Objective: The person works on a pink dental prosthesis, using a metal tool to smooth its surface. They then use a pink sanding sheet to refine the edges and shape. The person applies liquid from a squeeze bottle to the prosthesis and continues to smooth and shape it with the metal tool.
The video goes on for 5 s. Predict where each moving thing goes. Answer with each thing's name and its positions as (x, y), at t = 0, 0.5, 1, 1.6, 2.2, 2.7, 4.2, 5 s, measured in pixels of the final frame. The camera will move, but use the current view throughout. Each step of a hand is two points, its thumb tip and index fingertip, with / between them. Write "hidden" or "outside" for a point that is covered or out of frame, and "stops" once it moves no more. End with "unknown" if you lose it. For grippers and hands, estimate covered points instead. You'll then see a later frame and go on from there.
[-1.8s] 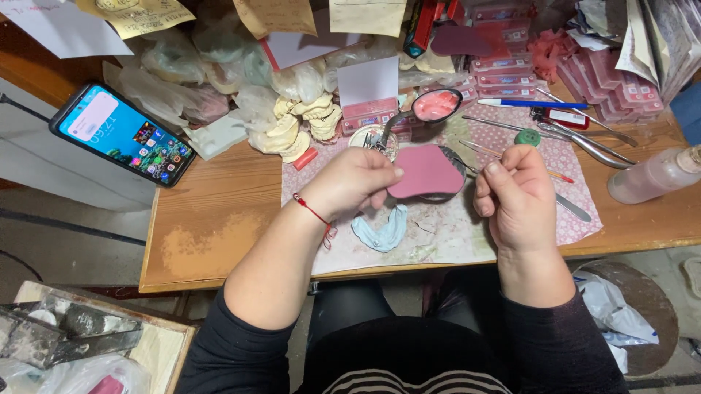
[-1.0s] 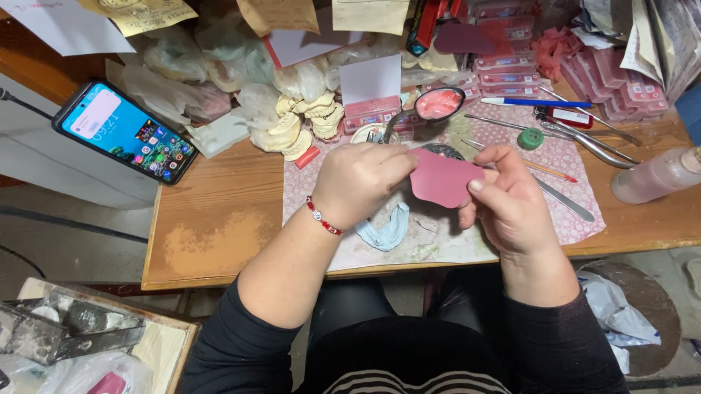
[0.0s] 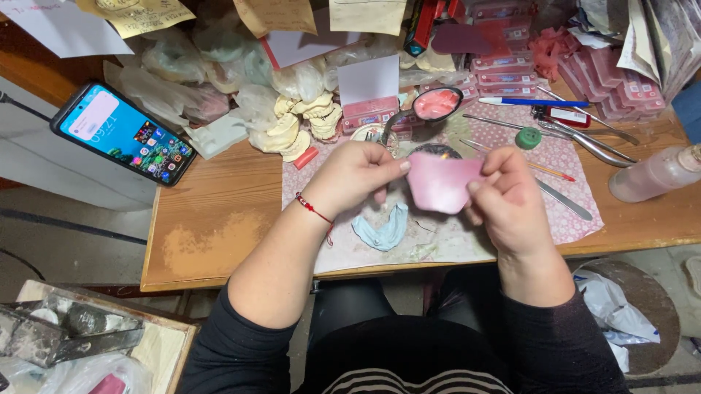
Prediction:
pink wax sheet: (441, 181) (423, 182) (435, 164) (438, 175) (448, 161) (424, 165) (449, 172) (417, 178)
left hand: (409, 166)/(399, 183) (396, 166)/(396, 178) (398, 164)/(406, 163) (385, 144)/(377, 139) (402, 160)/(397, 176) (397, 169)/(399, 184) (395, 153)/(384, 165) (396, 168)/(395, 179)
right hand: (468, 185)/(487, 171) (478, 170)/(496, 165) (516, 171)/(489, 165) (473, 184)/(492, 172) (481, 175)/(501, 169) (491, 162)/(507, 162) (473, 176)/(500, 165) (481, 170)/(496, 169)

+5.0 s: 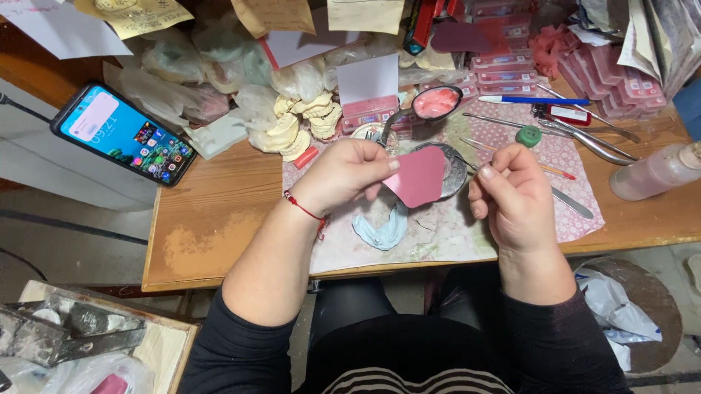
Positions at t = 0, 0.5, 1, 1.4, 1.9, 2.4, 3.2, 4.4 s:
pink wax sheet: (417, 176) (436, 167) (434, 184) (434, 176) (444, 176) (435, 162) (464, 220) (432, 159)
left hand: (396, 167)/(395, 177) (409, 173)/(410, 168) (399, 163)/(386, 159) (405, 172)/(408, 128) (416, 184)/(410, 185) (406, 165)/(391, 172) (448, 209)/(455, 159) (387, 166)/(389, 168)
right hand: (482, 168)/(497, 167) (469, 182)/(487, 171) (468, 193)/(490, 176) (468, 202)/(469, 181) (481, 167)/(482, 172) (475, 164)/(475, 169) (462, 190)/(476, 153) (465, 172)/(470, 175)

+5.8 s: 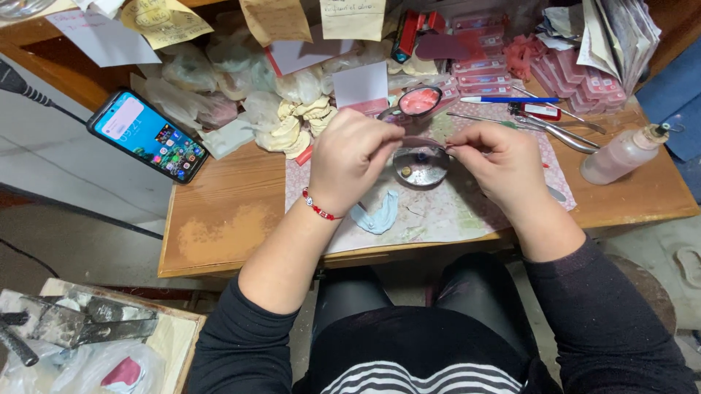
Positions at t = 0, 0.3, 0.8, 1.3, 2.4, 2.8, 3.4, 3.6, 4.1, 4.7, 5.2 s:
pink wax sheet: (422, 141) (439, 149) (432, 149) (414, 149) (377, 212) (377, 211) (378, 211) (378, 210) (379, 213) (388, 233) (394, 235)
light blue dental cast: (375, 217) (375, 217) (375, 217) (375, 217) (375, 217) (375, 217) (375, 217) (377, 218) (384, 221) (393, 225) (396, 227)
left hand: (400, 138)/(405, 131) (406, 158)/(408, 156) (398, 157)/(391, 160) (374, 151)/(375, 153) (352, 211)/(349, 204) (352, 220)/(356, 213) (364, 234)/(363, 216) (367, 232)/(365, 221) (365, 213)/(355, 204) (375, 228)/(370, 224) (379, 227)/(373, 225)
right hand: (453, 148)/(452, 139) (470, 144)/(470, 139) (470, 151)/(464, 149) (450, 151)/(447, 147) (394, 195)/(390, 189) (398, 230)/(392, 218) (394, 226)/(390, 223) (393, 234)/(388, 220) (393, 239)/(391, 225) (400, 220)/(400, 205) (405, 218)/(402, 204)

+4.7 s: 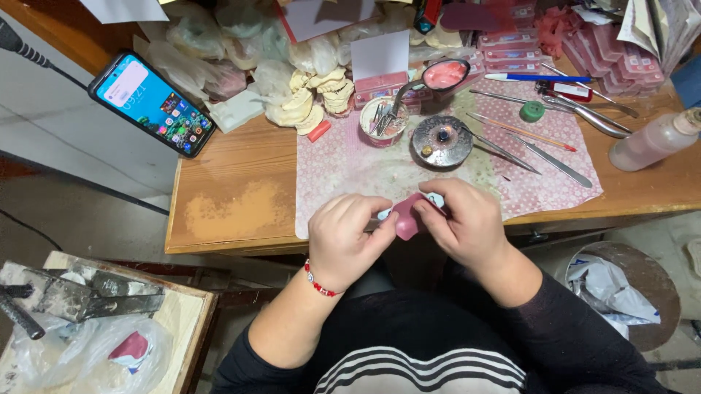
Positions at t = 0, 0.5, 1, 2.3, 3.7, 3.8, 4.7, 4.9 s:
pink wax sheet: (406, 216) (414, 218) (418, 219) (413, 200) (428, 208) (432, 216) stops
light blue dental cast: (409, 208) (411, 210) (394, 214) (415, 223) (382, 207) (388, 213) (421, 200) (422, 200)
left hand: (394, 210)/(389, 206) (400, 209)/(394, 207) (404, 210)/(394, 209) (411, 226)/(408, 211) (409, 229)/(412, 227) (413, 231)/(417, 233) (419, 211)/(414, 184) (421, 211)/(416, 184)
right hand: (419, 202)/(420, 187) (425, 201)/(422, 186) (429, 196)/(421, 188) (412, 246)/(417, 204) (456, 196)/(444, 154) (443, 198)/(434, 165) (425, 212)/(425, 186) (433, 197)/(433, 183)

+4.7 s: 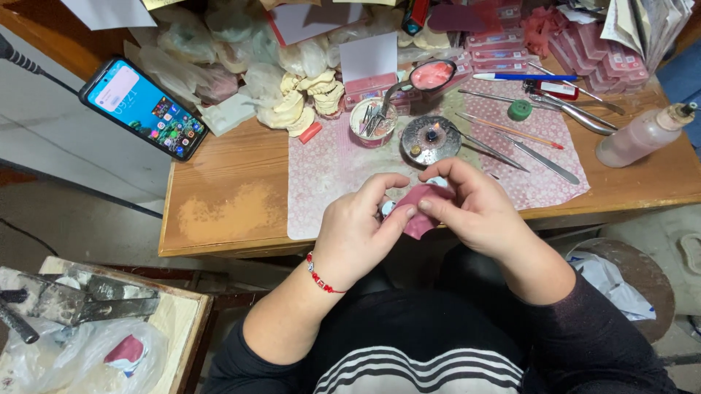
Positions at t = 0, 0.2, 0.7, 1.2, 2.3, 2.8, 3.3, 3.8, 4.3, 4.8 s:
pink wax sheet: (419, 210) (419, 211) (424, 217) (411, 188) (399, 173) (399, 182) (409, 197) (422, 206) (434, 235) (428, 242)
light blue dental cast: (412, 198) (414, 198) (417, 201) (376, 189) (363, 176) (363, 182) (375, 194) (386, 205) (407, 228) (401, 234)
translucent squeeze bottle with nozzle: (640, 137) (640, 137) (640, 137) (643, 138) (445, 222) (457, 206) (565, 165) (648, 143) stops
left hand: (409, 209)/(404, 182) (410, 208)/(405, 181) (411, 213)/(421, 169) (388, 189)/(395, 151) (376, 175)/(374, 135) (375, 183)/(375, 141) (386, 198)/(393, 163) (403, 205)/(403, 170) (420, 231)/(428, 188) (416, 240)/(423, 191)
right hand: (416, 210)/(416, 184) (423, 194)/(423, 181) (431, 196)/(427, 187) (606, 145)/(653, 134) (435, 244)/(444, 209) (446, 226)/(459, 192) (543, 174)/(578, 155) (650, 169)/(682, 167) (442, 236)/(434, 209) (441, 235)/(431, 188)

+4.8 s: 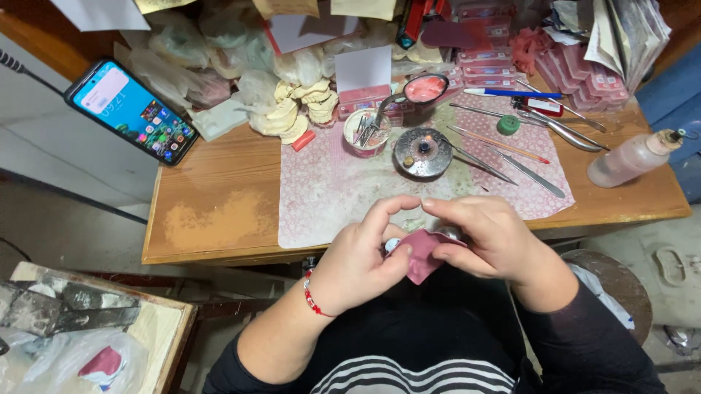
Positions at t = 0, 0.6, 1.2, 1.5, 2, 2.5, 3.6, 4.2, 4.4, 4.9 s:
pink wax sheet: (422, 254) (418, 260) (429, 253) (429, 248) (431, 240) (426, 215) (436, 222) (421, 246) (424, 243) (429, 257)
light blue dental cast: (394, 245) (392, 240) (397, 253) (399, 259) (411, 239) (416, 242) (442, 251) (400, 221) (403, 223) hidden
left hand: (409, 251)/(416, 202) (402, 253)/(420, 206) (395, 253)/(419, 236) (400, 261)/(409, 240) (413, 247)/(414, 223) (414, 244)/(414, 224) (428, 275)/(419, 226) (431, 243)/(430, 194) (436, 235)/(428, 197) (426, 248)/(439, 205)
right hand: (434, 247)/(425, 201) (436, 255)/(430, 254) (448, 246)/(446, 237) (443, 230)/(430, 221) (432, 248)/(431, 228) (426, 245)/(423, 233) (446, 237)/(446, 237) (470, 236)/(484, 185) (448, 232)/(460, 200) (444, 236)/(450, 192)

